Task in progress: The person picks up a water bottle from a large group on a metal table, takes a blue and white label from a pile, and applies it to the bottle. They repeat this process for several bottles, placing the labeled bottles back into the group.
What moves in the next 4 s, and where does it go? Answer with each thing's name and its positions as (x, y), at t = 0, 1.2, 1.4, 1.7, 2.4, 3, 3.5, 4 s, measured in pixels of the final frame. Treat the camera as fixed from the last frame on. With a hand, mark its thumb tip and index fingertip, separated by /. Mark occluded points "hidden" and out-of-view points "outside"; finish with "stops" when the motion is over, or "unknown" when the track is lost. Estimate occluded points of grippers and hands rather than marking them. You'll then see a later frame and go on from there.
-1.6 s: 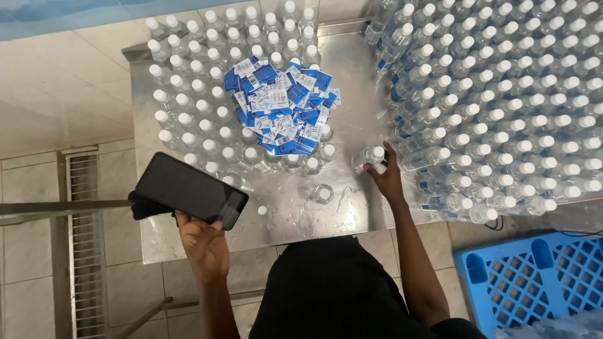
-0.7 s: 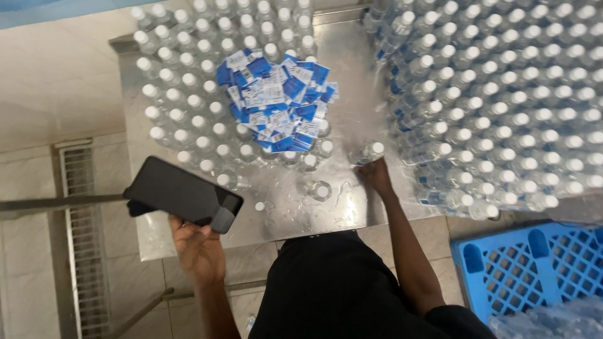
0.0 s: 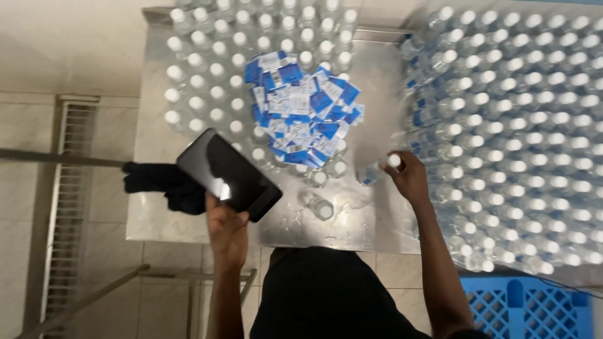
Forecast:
black smartphone: (229, 175) (187, 218) (183, 232) (208, 219) (212, 211) (180, 240) (179, 237) (190, 238)
clear water bottle with white cap: (342, 63) (351, 57) (342, 62) (398, 120) (380, 191) stops
blue and white label: hidden hidden hidden hidden hidden (312, 100) (317, 124) (328, 142)
left hand: (249, 214)/(221, 180) (210, 255)/(183, 224) (206, 270)/(194, 286) (221, 256)/(197, 219) (224, 254)/(202, 213) (193, 280)/(171, 239) (188, 278)/(169, 234) (200, 282)/(182, 233)
right hand: (380, 163)/(390, 154) (348, 62)/(348, 43) (345, 62)/(348, 51) (395, 111)/(408, 110) (381, 192)/(400, 183) (299, 116)/(294, 93) (322, 127)/(309, 122) (339, 145)/(333, 139)

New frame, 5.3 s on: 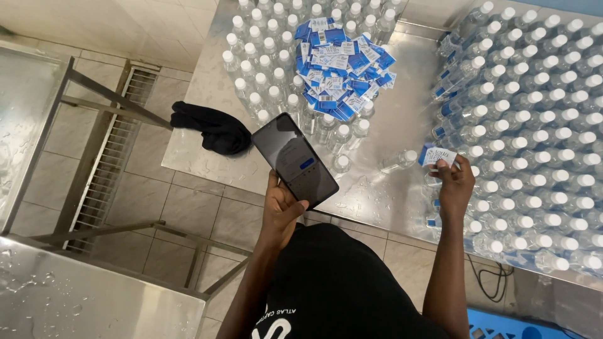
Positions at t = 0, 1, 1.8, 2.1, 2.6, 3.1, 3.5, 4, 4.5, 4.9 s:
black smartphone: (295, 161) (289, 160) (258, 156) (257, 155) (250, 164) (241, 162) (236, 157) (225, 149) (222, 158) (246, 134)
clear water bottle with white cap: (399, 162) (399, 162) (399, 162) (399, 162) (399, 162) (395, 163) (395, 164) (407, 141) (451, 92) (447, 92)
blue and white label: (437, 157) (425, 161) (415, 153) (405, 159) (400, 161) (386, 167) (386, 166) (394, 154) (441, 101) (432, 102)
left hand: (307, 204)/(289, 168) (298, 176)/(284, 153) (250, 164)/(248, 140) (249, 164)/(244, 141) (242, 172)/(240, 150) (235, 171)/(231, 149) (230, 167)/(227, 146) (219, 155)/(217, 138) (214, 165)/(213, 151) (250, 148)/(239, 131)
right hand: (442, 162)/(449, 152) (436, 163)/(442, 150) (426, 153)/(431, 139) (417, 166)/(419, 152) (395, 167)/(428, 148) (380, 169)/(404, 159) (379, 170)/(402, 156) (405, 132)/(415, 129) (452, 87)/(470, 74) (321, 182)/(345, 152)

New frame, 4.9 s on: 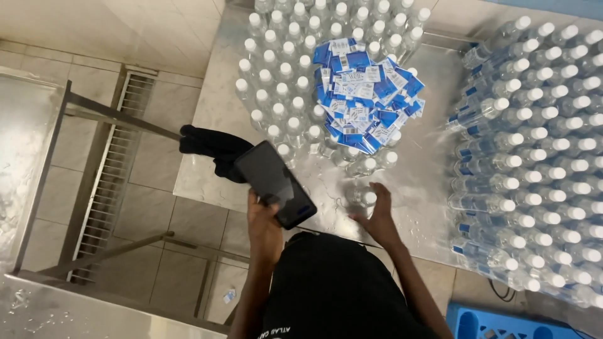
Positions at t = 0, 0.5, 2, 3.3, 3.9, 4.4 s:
black smartphone: (275, 185) (297, 184) (287, 187) (318, 212) (325, 211) (320, 210)
clear water bottle with white cap: (361, 198) (401, 198) (393, 190) stops
blue and white label: hidden hidden (367, 120) (412, 182) (416, 197) (414, 184)
left hand: (281, 202)/(266, 180) (307, 216)/(289, 184) (284, 225)/(275, 189) (317, 248)/(308, 215) stops
right hand: (348, 218)/(372, 184) (385, 203)/(413, 188) (369, 123)/(365, 119) (426, 182)/(428, 171) (424, 195)/(425, 188) (426, 183)/(430, 171)

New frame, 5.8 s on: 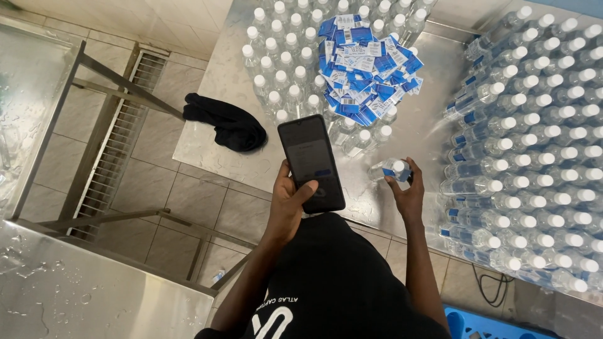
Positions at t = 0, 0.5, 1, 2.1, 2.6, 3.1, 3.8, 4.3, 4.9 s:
black smartphone: (311, 164) (303, 164) (262, 158) (282, 136) (325, 128) (296, 142) (305, 115) (276, 128) (262, 141)
clear water bottle with white cap: (389, 170) (390, 171) (387, 173) (405, 164) (468, 122) stops
clear water bottle with white cap: (379, 136) (379, 136) (379, 136) (379, 136) (379, 136) (379, 136) (395, 163) stops
blue and white label: (396, 171) (391, 172) (378, 177) (388, 171) (452, 129) stops
left hand: (314, 183)/(306, 157) (294, 170)/(292, 147) (251, 169)/(249, 147) (283, 160)/(271, 132) (337, 158)/(317, 130) (304, 180)/(286, 154) (317, 158)/(299, 119) (284, 156)/(273, 127) (272, 162)/(259, 135)
right hand: (385, 177)/(410, 158) (378, 178)/(412, 156) (371, 176)/(402, 160) (411, 156)/(419, 148) (477, 114)/(486, 105) (376, 158)/(390, 123) (386, 167)/(408, 147) (413, 128)/(428, 115) (382, 150)/(391, 140)

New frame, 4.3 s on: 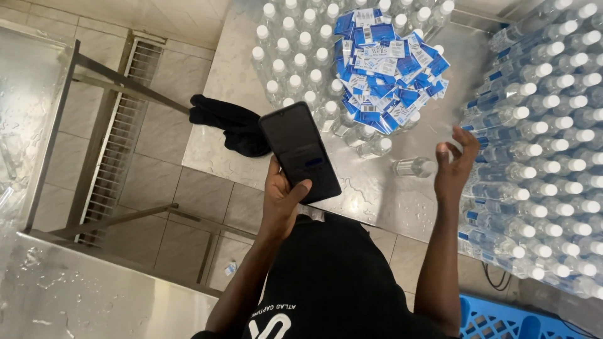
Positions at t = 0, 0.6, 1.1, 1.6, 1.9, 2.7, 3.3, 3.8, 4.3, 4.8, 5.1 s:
black smartphone: (300, 153) (287, 171) (286, 168) (284, 171) (283, 172) (260, 175) (256, 181) (265, 178) (271, 180) (286, 168) (299, 165)
blue and white label: hidden hidden hidden hidden hidden (384, 66) (379, 61) (376, 67) (377, 76) (453, 140) (464, 185)
left hand: (309, 184)/(295, 151) (299, 195)/(283, 164) (289, 200)/(278, 171) (291, 193)/(281, 168) (290, 183)/(280, 161) (227, 184)/(257, 159) (223, 191)/(256, 166) (235, 185)/(268, 164) (260, 192)/(268, 166) (295, 201)/(290, 156) (297, 195)/(300, 160)
right hand: (441, 144)/(457, 128) (407, 166)/(416, 155) (402, 169)/(410, 160) (398, 167)/(405, 159) (400, 167)/(406, 159) (392, 87)/(391, 76) (386, 74)/(381, 67) (381, 75)/(391, 61) (384, 70)/(381, 53) (464, 146)/(478, 135) (475, 195)/(485, 192)

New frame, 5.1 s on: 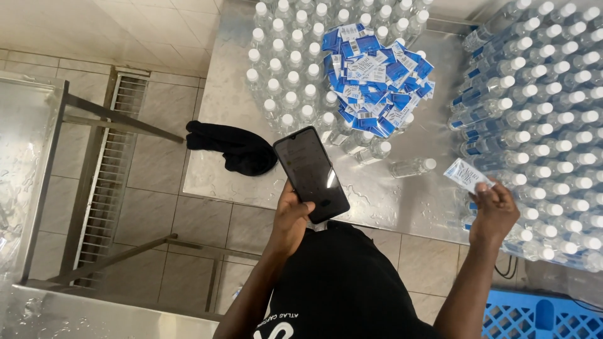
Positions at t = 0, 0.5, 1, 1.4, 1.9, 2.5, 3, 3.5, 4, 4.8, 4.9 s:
black smartphone: (311, 175) (308, 187) (304, 194) (310, 197) (324, 201) (327, 206) (332, 202) (339, 196) (335, 199) (355, 198) (355, 198)
blue and white label: (467, 176) (457, 183) (445, 181) (448, 182) (465, 168) (428, 163) (424, 151) (439, 148) (431, 160) stops
left hand: (314, 204)/(310, 170) (301, 180)/(315, 166) (295, 176)/(298, 163) (309, 177)/(307, 167) (302, 178)/(325, 169) (302, 184)/(327, 175) (312, 182)/(331, 173) (315, 173)/(341, 166) (313, 179)/(337, 172) (351, 187)/(345, 166) (352, 185)/(346, 164)
right hand: (480, 184)/(488, 180) (468, 188)/(477, 181) (451, 188)/(459, 179) (452, 189)/(463, 180) (471, 179)/(481, 171) (446, 156)/(452, 150) (443, 150)/(441, 145) (459, 145)/(454, 140) (446, 157)/(445, 152) (414, 167)/(447, 151) (411, 169)/(444, 152)

